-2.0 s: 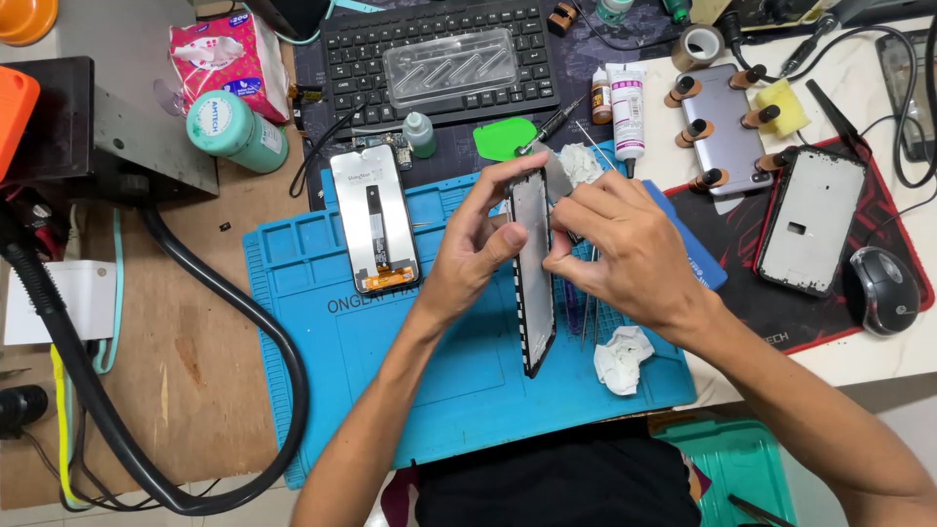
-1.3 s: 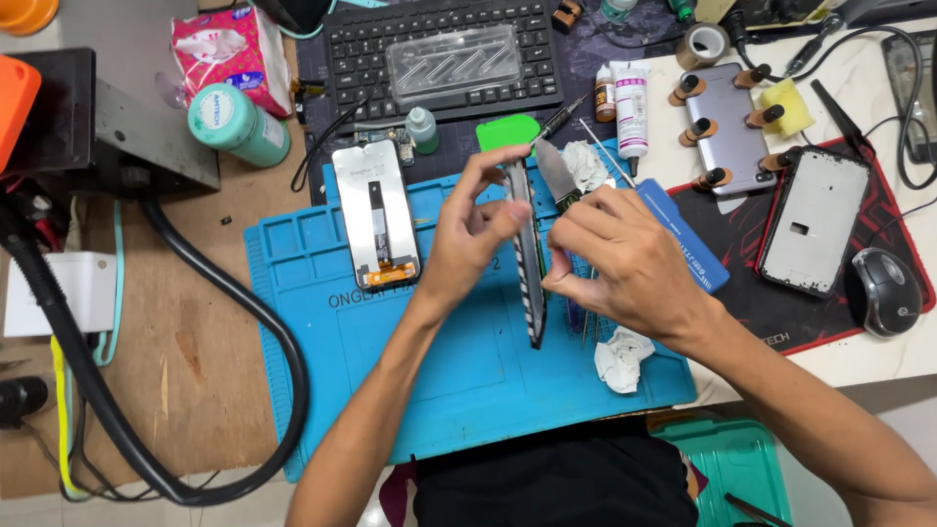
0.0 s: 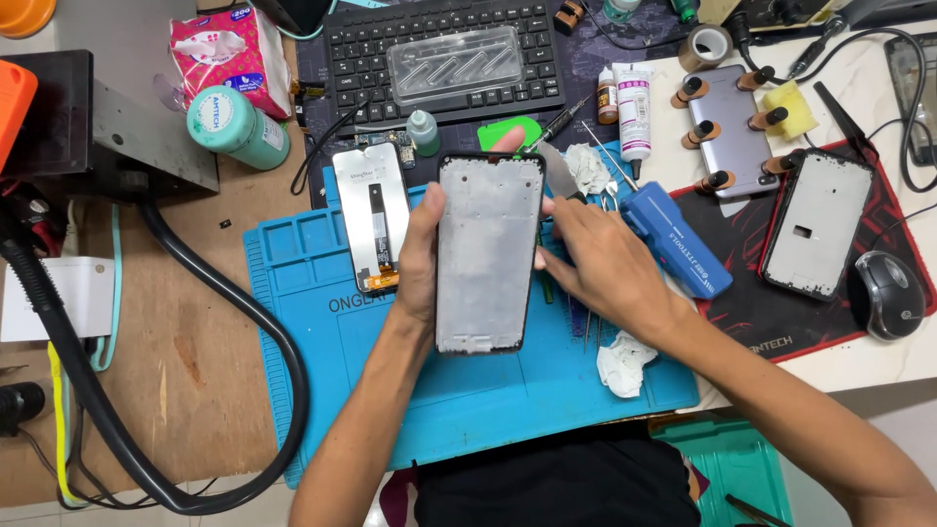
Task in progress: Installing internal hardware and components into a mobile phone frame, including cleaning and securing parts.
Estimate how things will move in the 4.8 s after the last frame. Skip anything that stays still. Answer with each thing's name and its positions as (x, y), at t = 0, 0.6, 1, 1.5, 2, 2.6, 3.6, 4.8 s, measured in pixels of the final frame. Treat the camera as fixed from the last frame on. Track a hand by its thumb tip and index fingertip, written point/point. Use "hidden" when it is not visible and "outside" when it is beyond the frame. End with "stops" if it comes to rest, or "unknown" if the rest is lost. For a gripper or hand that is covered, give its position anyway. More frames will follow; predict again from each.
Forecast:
black phone frame with silver plate: (488, 253) (465, 230) (480, 242) stops
green-handled precision knife: (548, 287) (570, 228) (611, 245) (595, 252) (589, 250) (584, 255) (590, 266) (583, 246)
left hand: (436, 185)/(516, 134) (494, 200)/(481, 169) (490, 223)/(470, 164) (501, 224)/(475, 171) stops
right hand: (541, 255)/(543, 215) (586, 200)/(556, 178) (569, 228)/(562, 214) (553, 239)/(543, 237) (550, 239)/(538, 239) (542, 240)/(539, 246) (542, 252)/(538, 245) (536, 234)/(536, 241)

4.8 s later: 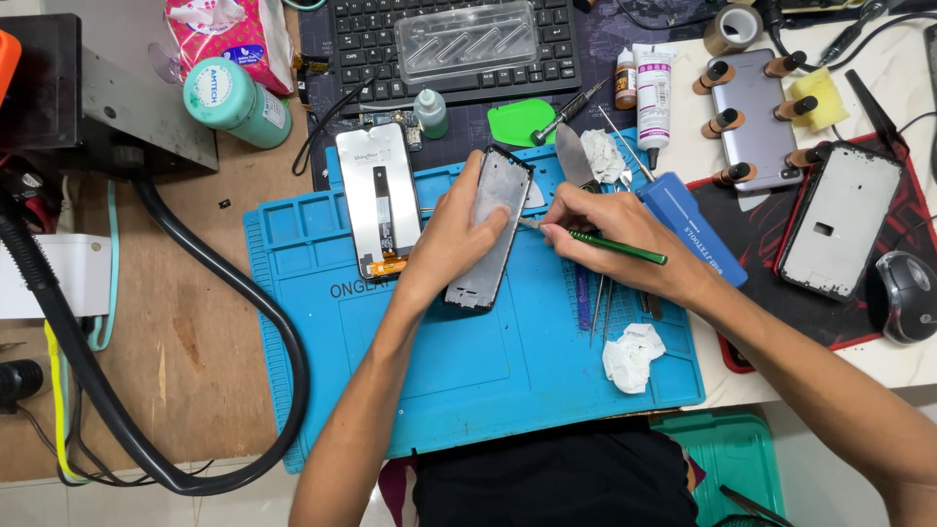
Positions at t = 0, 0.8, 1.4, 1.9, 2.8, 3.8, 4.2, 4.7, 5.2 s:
black phone frame with silver plate: (492, 228) (492, 229) (491, 226) (491, 226) (490, 227) (491, 228) (491, 228) (492, 229) (493, 208)
green-handled precision knife: (597, 242) (600, 222) (586, 231) (577, 237) (593, 242) (571, 242) (570, 240) (580, 238) (567, 259)
left hand: (507, 213)/(479, 152) (503, 209)/(479, 150) (506, 211)/(482, 153) (503, 210)/(481, 152) (504, 212)/(481, 151) (503, 210)/(481, 153) (505, 212)/(482, 154) (503, 208)/(477, 149) (521, 176)/(497, 119)
right hand: (547, 226)/(547, 233) (548, 224)/(550, 233) (548, 228)/(553, 242) (547, 227)/(548, 247) (549, 225)/(551, 230) (546, 227)/(548, 233) (545, 225)/(548, 236) (561, 210)/(559, 208) (566, 224)/(545, 220)

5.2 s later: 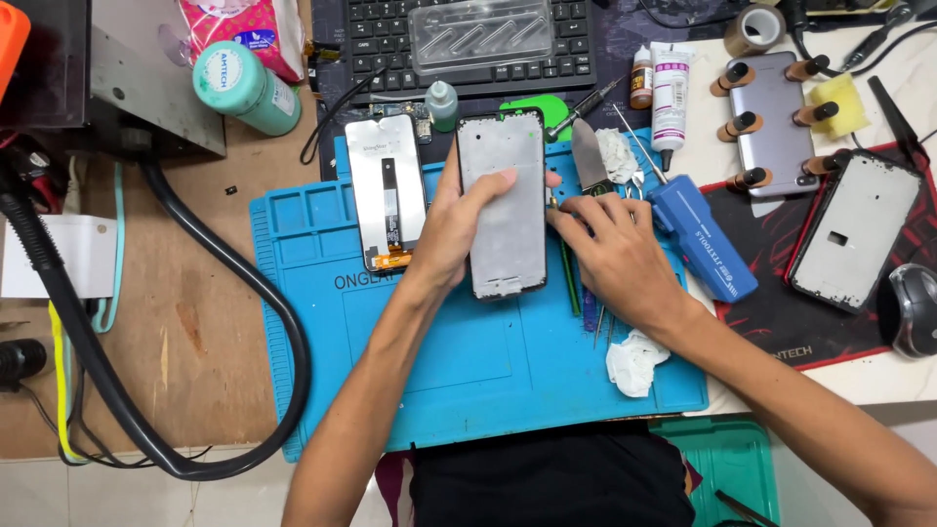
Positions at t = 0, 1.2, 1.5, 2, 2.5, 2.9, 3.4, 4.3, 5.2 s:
black phone frame with silver plate: (504, 205) (523, 225) (528, 227) (526, 241) (502, 203) (507, 192) (508, 191) (510, 192) (523, 203)
blue electric glue remover tool: (703, 240) (703, 240) (703, 240) (687, 218) (687, 240) (680, 238) (682, 237) stops
left hand: (535, 173)/(511, 114) (521, 190)/(479, 143) (534, 188)/(494, 139) (481, 173)/(569, 198) (470, 149)/(541, 193) (493, 156)/(538, 155) (491, 155)/(543, 178) (490, 158)/(539, 182) (517, 175)/(532, 137)
right hand: (576, 224)/(555, 219) (556, 201)/(554, 191) (573, 188)/(570, 197) (639, 217)/(689, 172) (644, 256)/(654, 185) (645, 257)/(651, 194) (648, 258)/(653, 194) stops

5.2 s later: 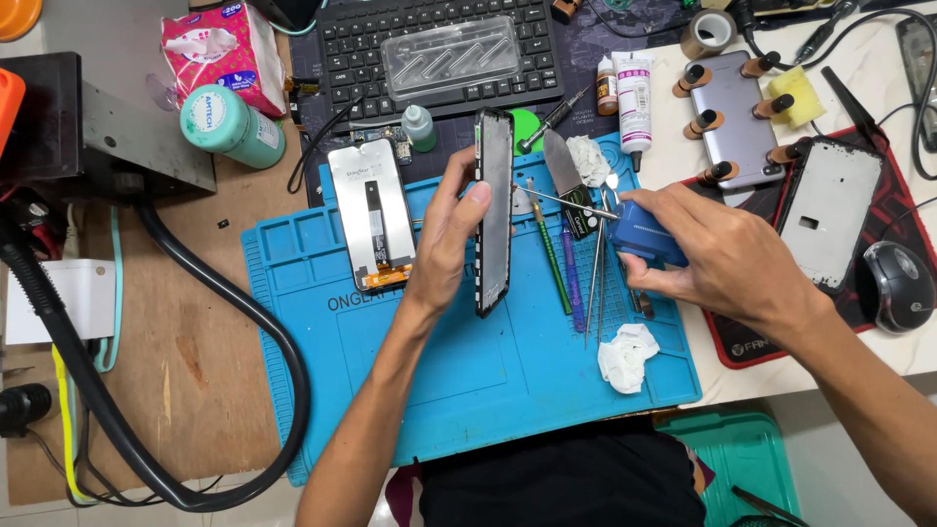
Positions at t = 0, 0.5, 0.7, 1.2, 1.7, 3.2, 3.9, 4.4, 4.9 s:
blue electric glue remover tool: (650, 236) (649, 238) (649, 235) (651, 238) (650, 241) (651, 248) (651, 252) (644, 255) (642, 255)
left hand: (484, 186)/(499, 149) (484, 188)/(498, 145) (487, 190)/(500, 150) (481, 187)/(500, 149) (482, 187)/(503, 151) (477, 189)/(467, 149) (475, 190)/(457, 155) (477, 188)/(457, 151) (485, 189)/(488, 153)
right hand: (628, 259)/(626, 199) (627, 262)/(627, 201) (627, 258)/(628, 198) (628, 259)/(628, 203) (628, 265)/(629, 206) (629, 271)/(631, 213) (624, 275)/(637, 218) stops

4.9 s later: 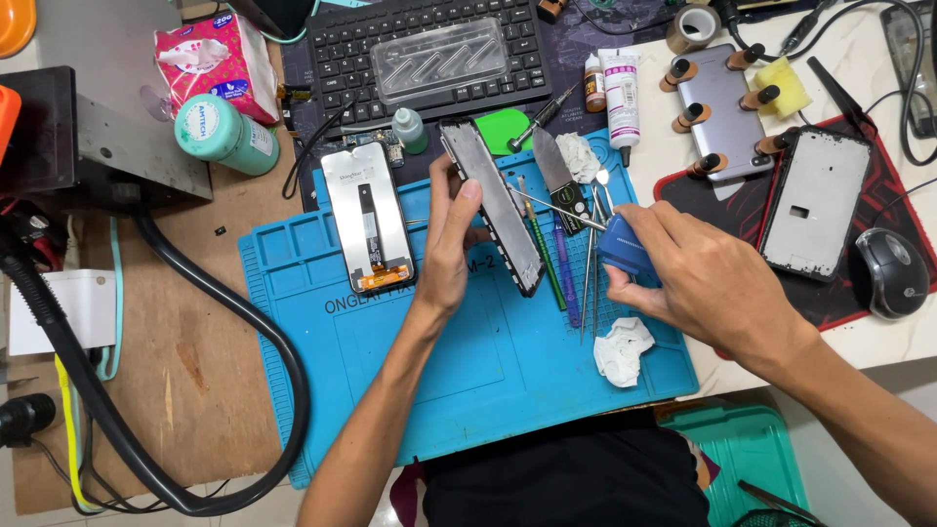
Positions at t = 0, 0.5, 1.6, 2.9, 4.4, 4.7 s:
black phone frame with silver plate: (492, 208) (493, 206) (499, 209) (490, 206) (579, 292) (606, 307)
blue electric glue remover tool: (631, 247) (628, 245) (629, 245) (633, 252) (653, 290) (678, 293)
left hand: (472, 186)/(475, 151) (474, 187)/(475, 154) (482, 192)/(479, 153) (467, 189)/(461, 149) (533, 223)/(532, 216) (533, 248)/(525, 241)
right hand: (608, 270)/(626, 215) (604, 266)/(623, 210) (606, 264)/(625, 208) (610, 271)/(627, 215) (612, 276)/(579, 267) (627, 286)/(600, 280)

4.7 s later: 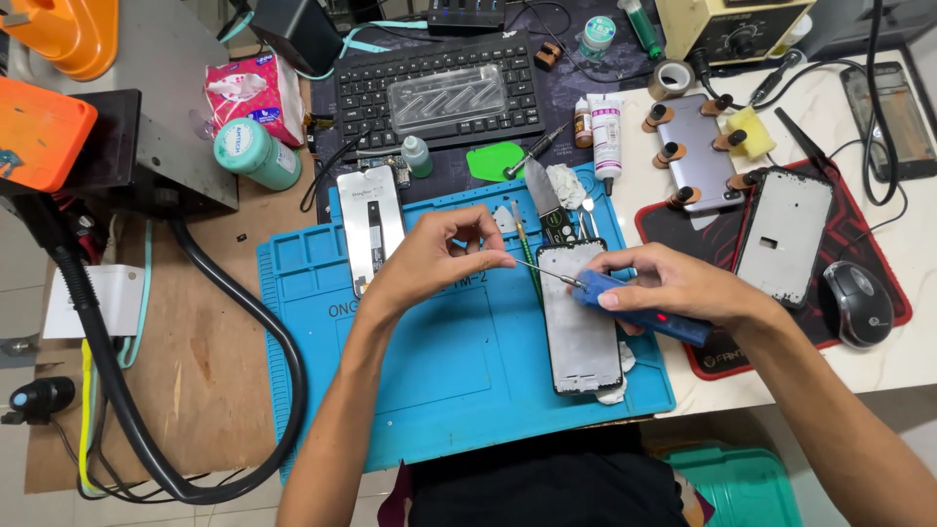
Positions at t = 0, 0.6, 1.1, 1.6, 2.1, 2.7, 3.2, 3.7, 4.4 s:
black phone frame with silver plate: (580, 319) (596, 333) (652, 324) (577, 302) (511, 263) (394, 256) (389, 292) (404, 303) (414, 192)
blue electric glue remover tool: (644, 309) (657, 314) (721, 309) (642, 301) (613, 281) (597, 337) (596, 335) (593, 335) (631, 306)
left hand: (514, 260)/(507, 254) (503, 286)/(478, 292) (404, 242)/(393, 256) (506, 222)/(485, 244) (539, 247)/(539, 237) (400, 241)/(410, 214) (438, 266)/(391, 234) (462, 271)/(414, 241) (370, 181)/(461, 162)
right hand: (597, 299)/(577, 296) (624, 334)/(593, 300) (689, 317)/(661, 296) (613, 291)/(586, 276) (585, 265)/(566, 237) (570, 355)/(560, 303) (567, 346)/(556, 299) (563, 344)/(555, 305) (605, 340)/(605, 273)

